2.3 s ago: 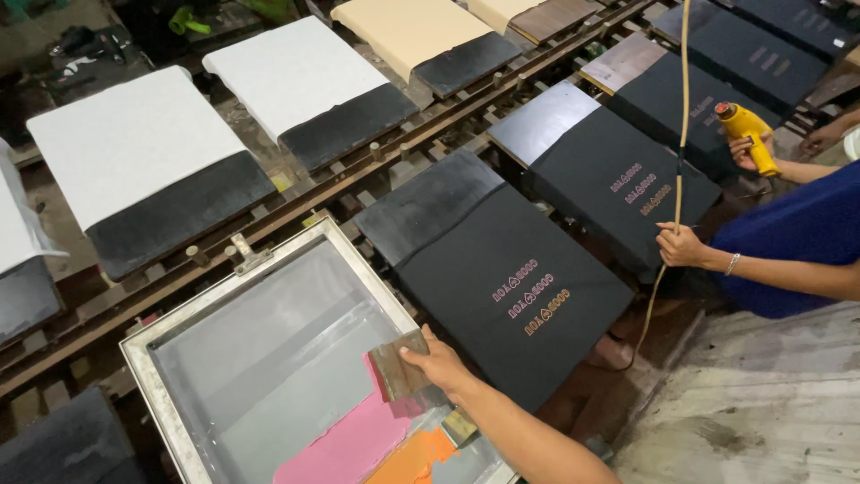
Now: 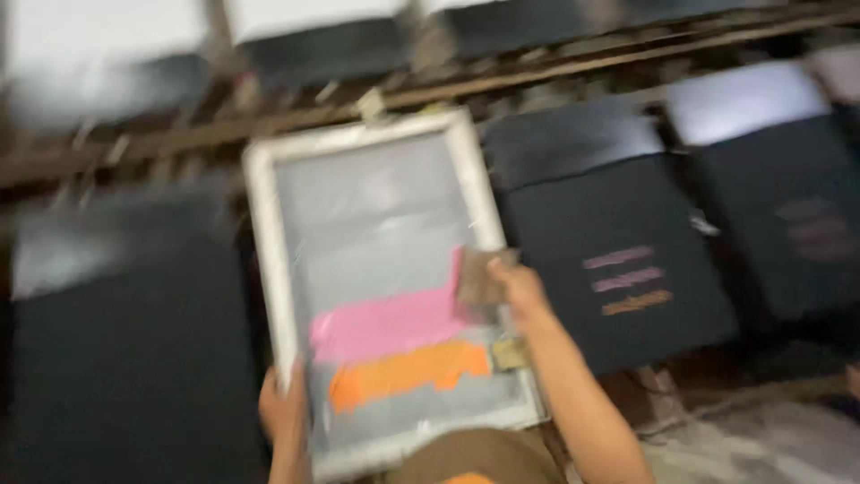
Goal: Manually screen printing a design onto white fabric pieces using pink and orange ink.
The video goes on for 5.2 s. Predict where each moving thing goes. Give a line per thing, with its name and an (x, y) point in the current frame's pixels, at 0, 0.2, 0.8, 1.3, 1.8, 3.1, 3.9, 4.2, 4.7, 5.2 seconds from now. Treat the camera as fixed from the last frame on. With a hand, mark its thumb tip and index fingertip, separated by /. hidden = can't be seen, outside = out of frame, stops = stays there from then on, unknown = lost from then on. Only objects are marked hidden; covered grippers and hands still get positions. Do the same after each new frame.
white-framed printing screen: (390, 296) (384, 295) (383, 298) (374, 294) (376, 293) (373, 293) (375, 297) (371, 292) (373, 291) (380, 288)
wide wooden squeegee: (484, 277) (476, 291) (364, 353) (363, 353) (354, 358) (365, 356) (461, 322) (362, 355) (397, 348) (454, 332)
left hand: (302, 361)/(283, 367) (289, 375)/(282, 381) (290, 388)/(283, 394) (287, 385)/(283, 392) stops
right hand: (486, 258)/(490, 268) (461, 275)/(488, 273) (368, 350)/(359, 352) (360, 351)/(355, 353) (350, 362)/(351, 357) (367, 355)/(358, 360) (469, 325)/(458, 333) (364, 351)/(358, 356) (393, 344)/(394, 345) (454, 330)/(451, 334)

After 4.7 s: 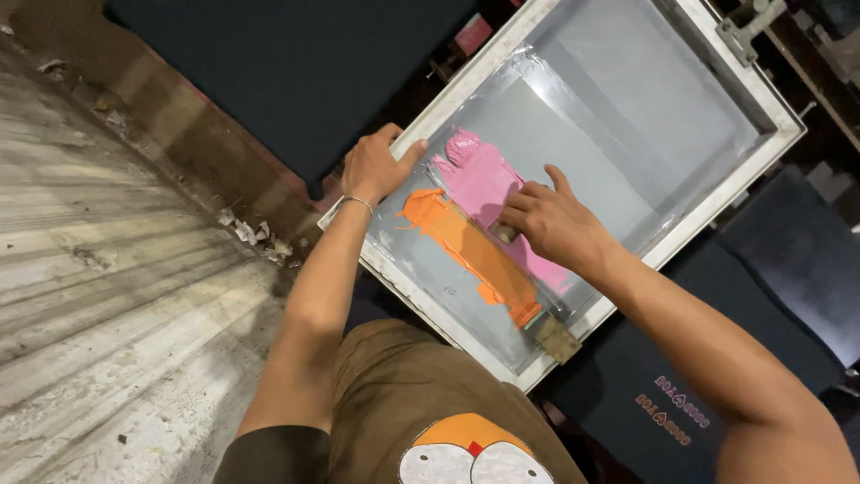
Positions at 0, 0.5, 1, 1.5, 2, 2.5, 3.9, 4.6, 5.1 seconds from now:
white-framed printing screen: (564, 168) (571, 174) (583, 179) (580, 180) (572, 175) (577, 189) (559, 185) (554, 184) (563, 187)
wide wooden squeegee: (508, 229) (559, 275) (602, 281) (611, 291) stops
narrow small squeegee: (552, 336) (552, 336) (552, 336) (552, 336) (552, 336) (562, 334) (455, 242) (468, 251) (516, 293)
left hand: (423, 146)/(405, 143) (425, 146)/(406, 145) (433, 142)/(412, 143) (434, 138)/(413, 142) (426, 136)/(406, 136) (439, 139)/(417, 143) (422, 149)/(405, 145) stops
right hand: (516, 224)/(513, 225) (568, 277)/(560, 275) (601, 281)/(616, 288) (621, 291)/(653, 299) (577, 351)/(596, 350) (578, 357)/(595, 349) (469, 249)/(460, 242) (504, 251)/(477, 251) (546, 303)/(515, 292)

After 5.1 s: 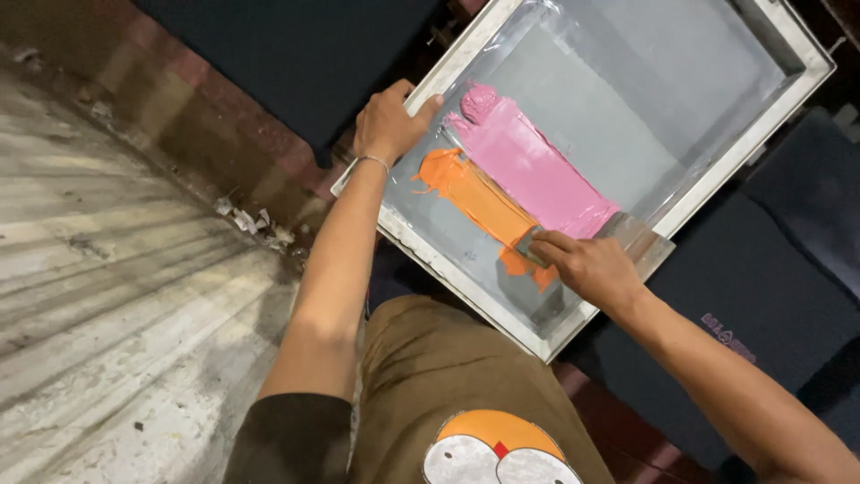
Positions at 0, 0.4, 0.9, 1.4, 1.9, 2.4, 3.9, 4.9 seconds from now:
white-framed printing screen: (585, 128) (586, 125) (576, 120) (577, 127) (581, 122) (581, 126) (602, 125) (582, 125)
narrow small squeegee: (535, 246) (558, 263) (465, 185) (528, 241) (477, 194) (504, 222) (583, 297) (582, 286)
left hand: (441, 93)/(414, 92) (441, 92)/(415, 90) (440, 93)/(415, 95) (442, 94)/(414, 96) (441, 91)/(417, 94) (441, 94)/(414, 90) (416, 97)/(405, 112) (410, 100)/(389, 122)
right hand: (568, 252)/(536, 243) (582, 269)/(557, 260) (499, 184)/(471, 180) (565, 245)/(535, 240) (512, 196)/(483, 194) (542, 218)/(513, 219) (592, 300)/(587, 303) (600, 290)/(601, 285)

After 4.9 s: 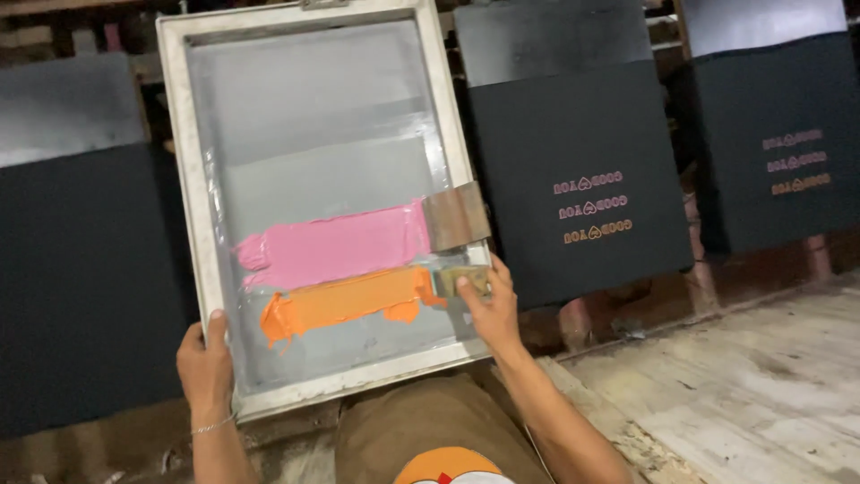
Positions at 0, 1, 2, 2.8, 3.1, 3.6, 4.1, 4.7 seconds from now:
white-framed printing screen: (333, 204) (348, 211) (300, 238) (310, 227) (306, 232) (313, 233) (313, 229) (307, 227)
narrow small squeegee: (461, 282) (456, 313) (295, 334) (410, 299) (349, 319) (339, 317) (399, 304) (306, 325)
left hand: (216, 316)/(226, 335) (242, 322)/(226, 326) (223, 331)/(214, 334) stops
right hand: (463, 281)/(467, 270) (445, 317)/(453, 300) (284, 332)/(284, 343) (416, 293)/(394, 310) (353, 311)/(332, 330) (341, 303)/(326, 324) (406, 295)/(385, 314) (307, 316)/(300, 331)

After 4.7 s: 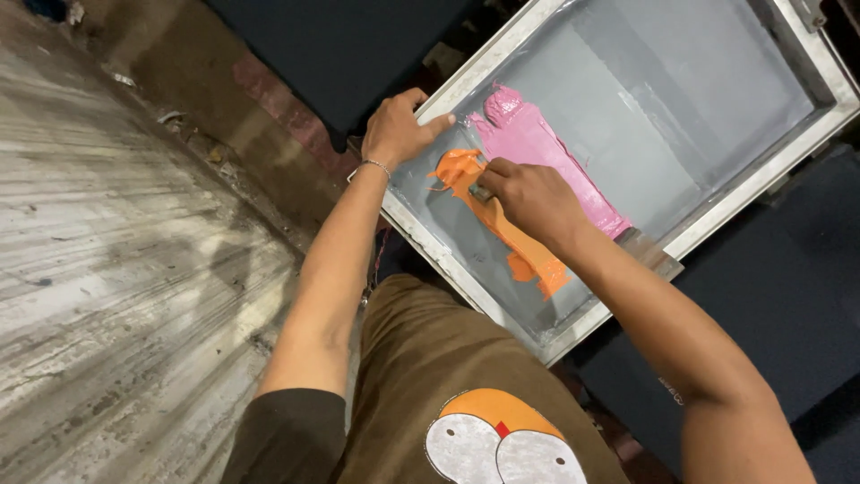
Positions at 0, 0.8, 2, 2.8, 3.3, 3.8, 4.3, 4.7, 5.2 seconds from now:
white-framed printing screen: (611, 134) (613, 138) (618, 146) (599, 113) (604, 127) (604, 134) (610, 128) stops
wide wooden squeegee: (649, 255) (649, 255) (645, 256) (505, 127) (550, 187) (610, 240) (521, 142) (552, 186) (612, 238)
narrow small squeegee: (482, 188) (557, 271) (583, 309) stops
right hand: (515, 190)/(494, 191) (594, 281)/(558, 267) (642, 259)/(664, 263) (515, 124)/(508, 125) (560, 182)/(554, 186) (617, 245)/(606, 246) (532, 135)/(530, 140) (563, 181)/(557, 185) (622, 238)/(607, 235)

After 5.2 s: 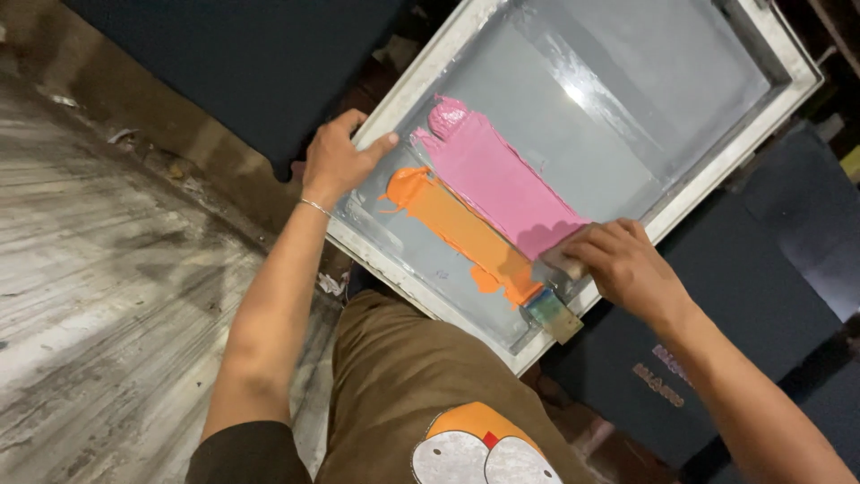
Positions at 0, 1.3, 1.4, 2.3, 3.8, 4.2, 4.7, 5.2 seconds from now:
white-framed printing screen: (564, 141) (568, 145) (568, 146) (555, 171) (574, 153) (568, 144) (580, 148) (545, 137)
wide wooden squeegee: (567, 255) (554, 256) (559, 259) (619, 256) (642, 253) (624, 249) (560, 189) (477, 167)
left hand: (395, 137)/(373, 129) (399, 137)/(375, 131) (400, 137)/(375, 131) (377, 143)/(355, 152) (393, 150)/(355, 143) (397, 144)/(367, 140) (396, 142)/(373, 137) (386, 145)/(368, 136)
right hand: (579, 252)/(564, 250) (572, 247)/(564, 254) (576, 253)/(570, 258) (630, 250)/(641, 240) (651, 246)/(672, 236) (634, 244)/(654, 232) (557, 200)/(562, 185) (488, 170)/(476, 170)

